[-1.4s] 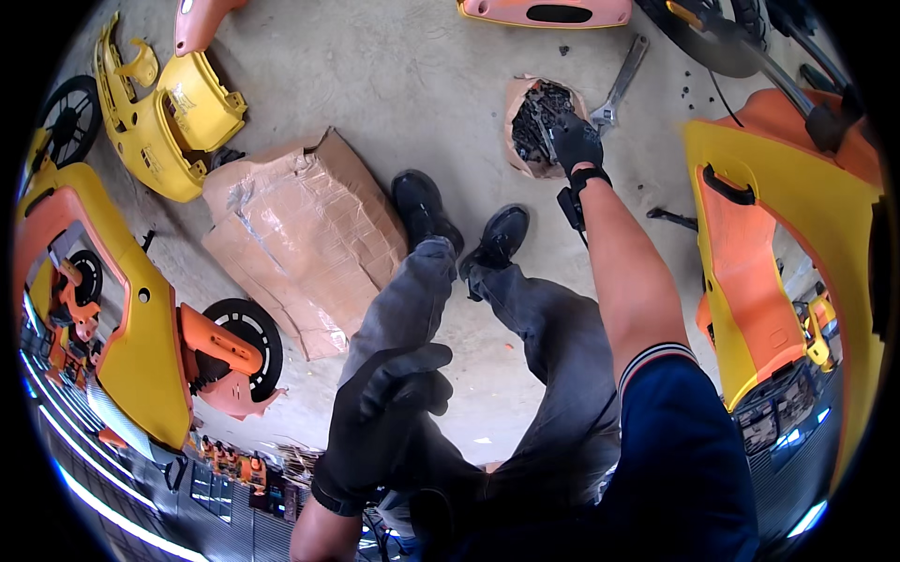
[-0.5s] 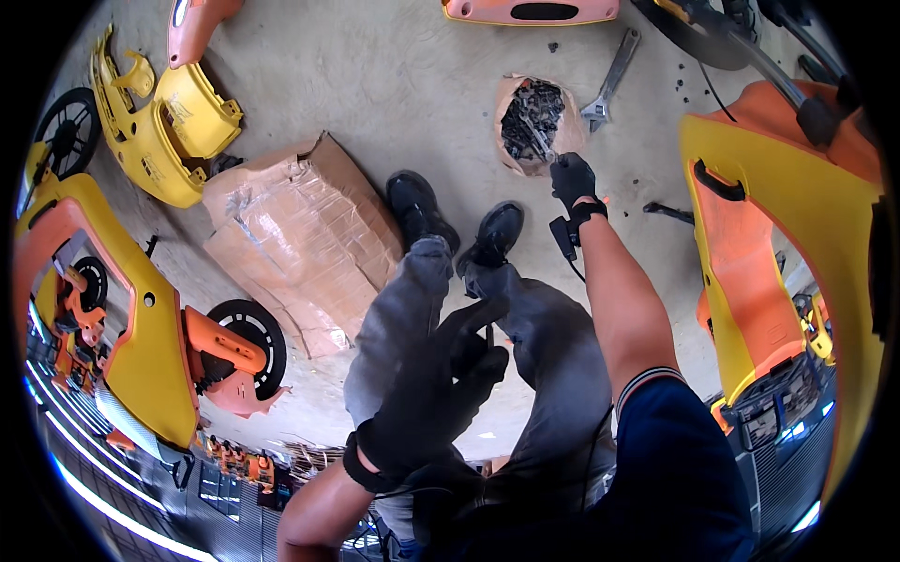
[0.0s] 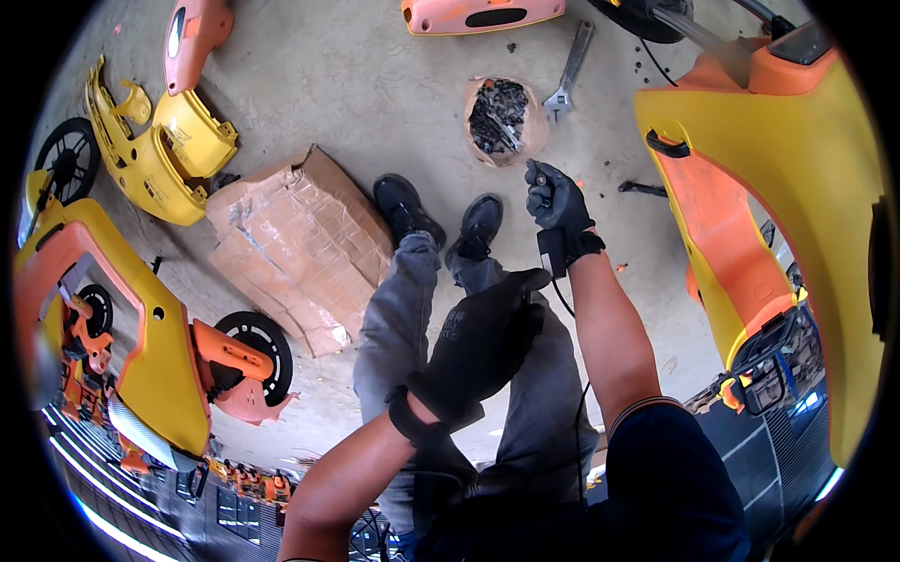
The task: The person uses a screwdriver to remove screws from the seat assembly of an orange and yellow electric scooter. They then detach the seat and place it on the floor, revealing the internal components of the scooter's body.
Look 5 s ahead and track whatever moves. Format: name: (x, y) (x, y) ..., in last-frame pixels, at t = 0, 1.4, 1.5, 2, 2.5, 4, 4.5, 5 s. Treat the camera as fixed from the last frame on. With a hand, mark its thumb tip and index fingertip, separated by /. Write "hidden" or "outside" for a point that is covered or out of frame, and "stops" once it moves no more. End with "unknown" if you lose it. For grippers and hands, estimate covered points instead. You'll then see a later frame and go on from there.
black socket wrench: (541, 180) (303, 451) (334, 434) (359, 517) (371, 521) (261, 550) outside hidden
left hand: (532, 313)/(541, 277) (264, 476)/(274, 442) (258, 489)/(267, 463) (347, 525)/(347, 509) (353, 541)/(365, 527) outside/(274, 560) outside unknown
right hand: (543, 165)/(535, 166) (309, 469)/(306, 419) (332, 471)/(333, 410) (396, 551)/(353, 518) (396, 544)/(362, 509) (231, 553)/(281, 537) outside/(190, 551) unknown

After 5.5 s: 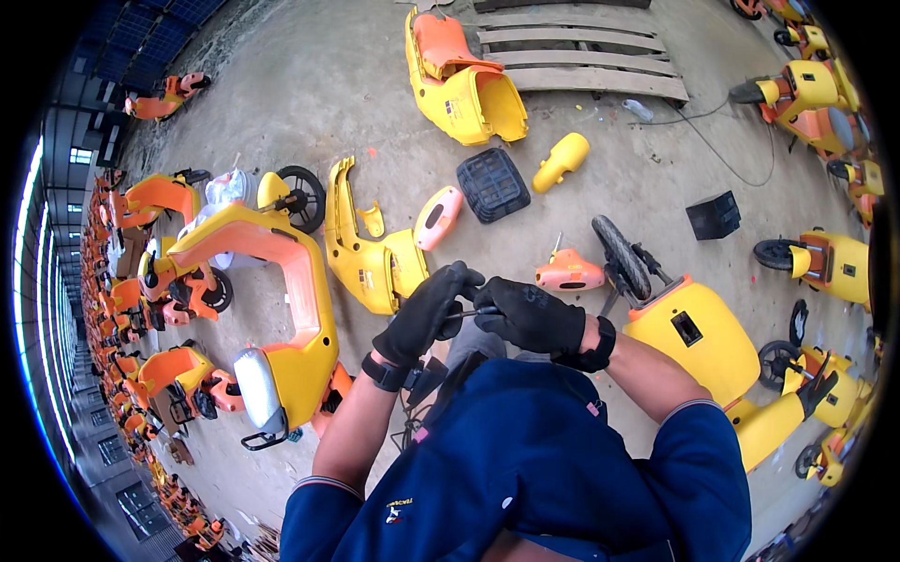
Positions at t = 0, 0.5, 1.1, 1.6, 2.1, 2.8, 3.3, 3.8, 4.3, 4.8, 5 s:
yellow-handled screwdriver: (557, 246) (557, 246) (557, 246) (556, 246) (541, 243) (554, 310) (577, 371) (521, 454) (563, 478) (573, 480) (567, 494)
black socket wrench: (475, 312) (468, 288) (459, 311) (422, 303) (422, 305) (405, 304) (450, 244) (533, 301) (554, 405) (544, 450) (557, 450)
left hand: (459, 271)/(478, 285) (464, 245)/(481, 255) (459, 320)/(460, 314) (424, 308)/(426, 305) (423, 305)/(424, 306) (406, 303)/(411, 311) (448, 244)/(448, 261) (524, 306)/(524, 307) (550, 407)/(551, 409) (535, 456)/(537, 449) (549, 456)/(549, 448)
right hand: (484, 322)/(486, 305) (468, 295)/(460, 272) (565, 269)/(565, 275) (551, 258)/(554, 253) (537, 250)/(542, 250) (548, 306)/(552, 306) (567, 365)/(572, 368) (517, 445)/(512, 449) (561, 471)/(555, 474) (565, 476)/(564, 477) (559, 489)/(557, 490)

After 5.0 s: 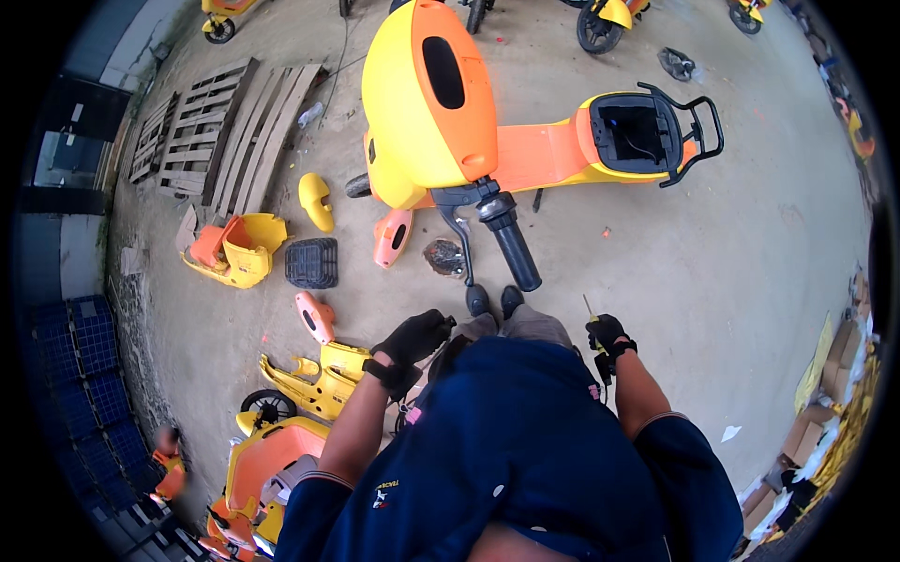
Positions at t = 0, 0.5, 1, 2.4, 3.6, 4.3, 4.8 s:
yellow-handled screwdriver: (593, 319) (637, 320) (685, 274) (631, 148) (537, 175) (536, 194) (536, 194)
black socket wrench: (449, 322) (524, 320) (618, 259) (650, 136) (663, 177) (653, 179) (656, 177)
left hand: (448, 333)/(444, 328) (526, 331)/(521, 326) (613, 272)/(620, 257) (641, 129)/(641, 139) (541, 153)/(543, 157) (544, 176)/(541, 178) (541, 177)/(540, 181)
right hand: (587, 326)/(588, 328) (627, 325)/(627, 328) (681, 270)/(677, 272) (663, 133)/(654, 135) (663, 167)/(666, 180) (652, 175)/(650, 179) (651, 171)/(653, 179)

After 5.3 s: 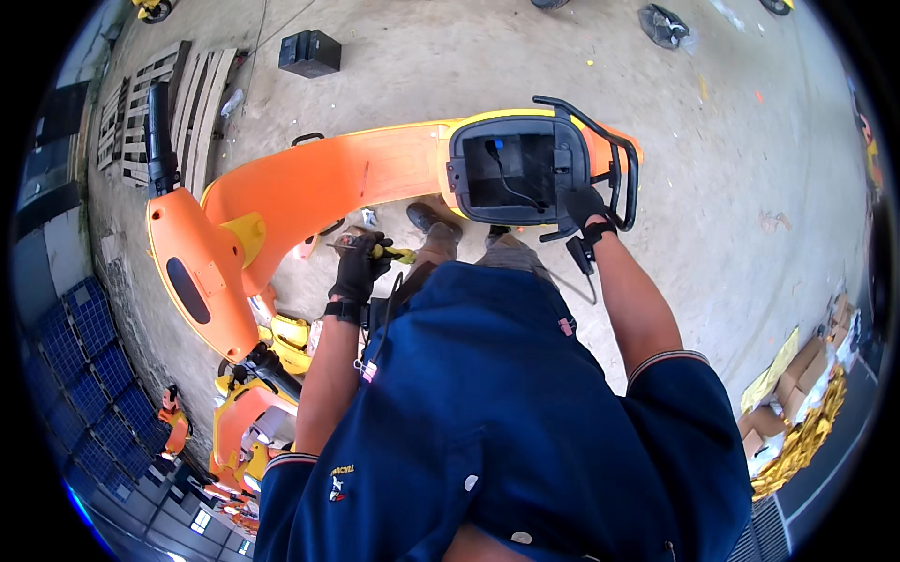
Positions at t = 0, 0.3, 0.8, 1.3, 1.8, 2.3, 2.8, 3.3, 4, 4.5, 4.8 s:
yellow-handled screwdriver: (381, 251) (376, 255) (378, 257) (375, 260) (356, 269) (267, 282) (211, 301) (208, 313) stops
left hand: (387, 257)/(381, 239) (373, 246)/(380, 240) (375, 247)/(382, 241) (380, 266)/(379, 245) (336, 236)/(356, 244) (233, 251)/(252, 245) (180, 293)/(190, 272) (194, 298)/(187, 285) (204, 301)/(188, 290) (206, 313)/(189, 294) (206, 301)/(193, 292)

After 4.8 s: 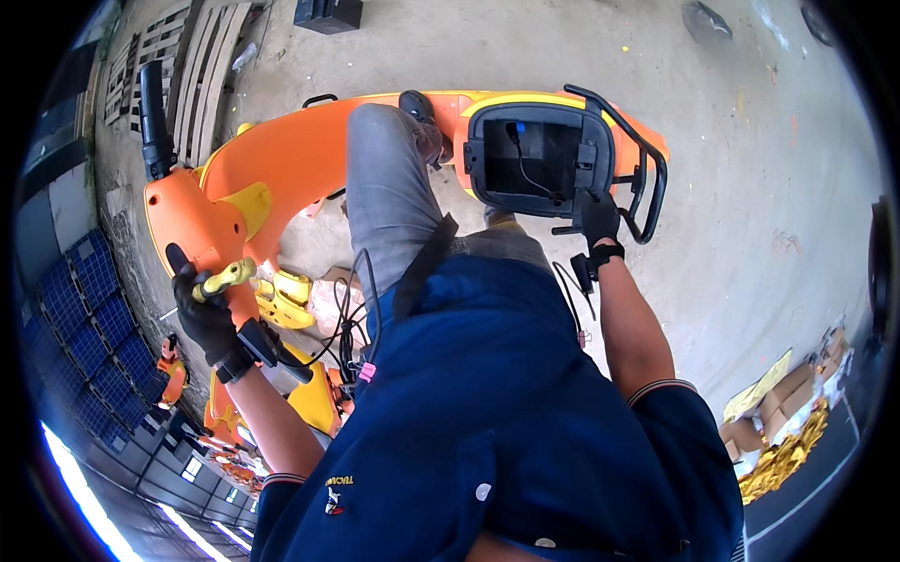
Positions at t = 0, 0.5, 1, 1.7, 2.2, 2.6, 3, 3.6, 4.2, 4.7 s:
yellow-handled screwdriver: (211, 287) (211, 289) (214, 271) (434, 112) (445, 111) stops
left hand: (208, 278)/(194, 269) (203, 285)/(188, 267) (213, 259)/(194, 241) (454, 121)/(448, 122) (458, 105)/(450, 108) (472, 98)/(456, 101) stops
right hand: (585, 189)/(584, 198) (587, 190)/(591, 195) (588, 187)/(583, 196) (584, 193)/(590, 204) (582, 207)/(582, 205) (582, 215)/(583, 207) (599, 203)/(585, 212) (594, 201)/(584, 213) (594, 204)/(585, 218) (584, 212)/(585, 220)

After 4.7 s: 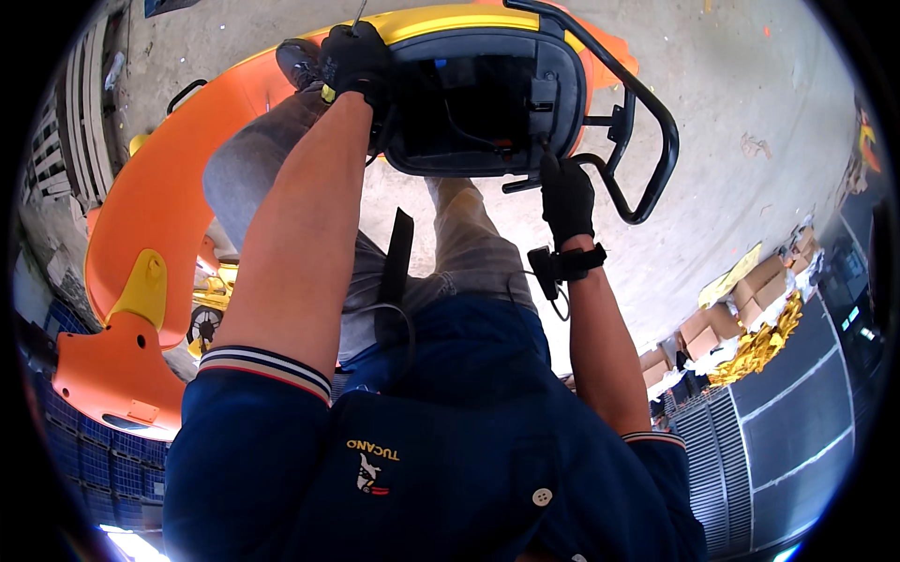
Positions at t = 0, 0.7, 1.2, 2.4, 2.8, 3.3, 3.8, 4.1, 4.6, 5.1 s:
right hand: (545, 158)/(546, 164) (551, 163)/(546, 167) (545, 169)/(545, 166) (557, 169)/(566, 188) (560, 169)/(552, 196) (559, 169)/(558, 194) (553, 179)/(564, 184) (547, 171)/(558, 189) (557, 167)/(538, 198) (557, 170)/(567, 179)

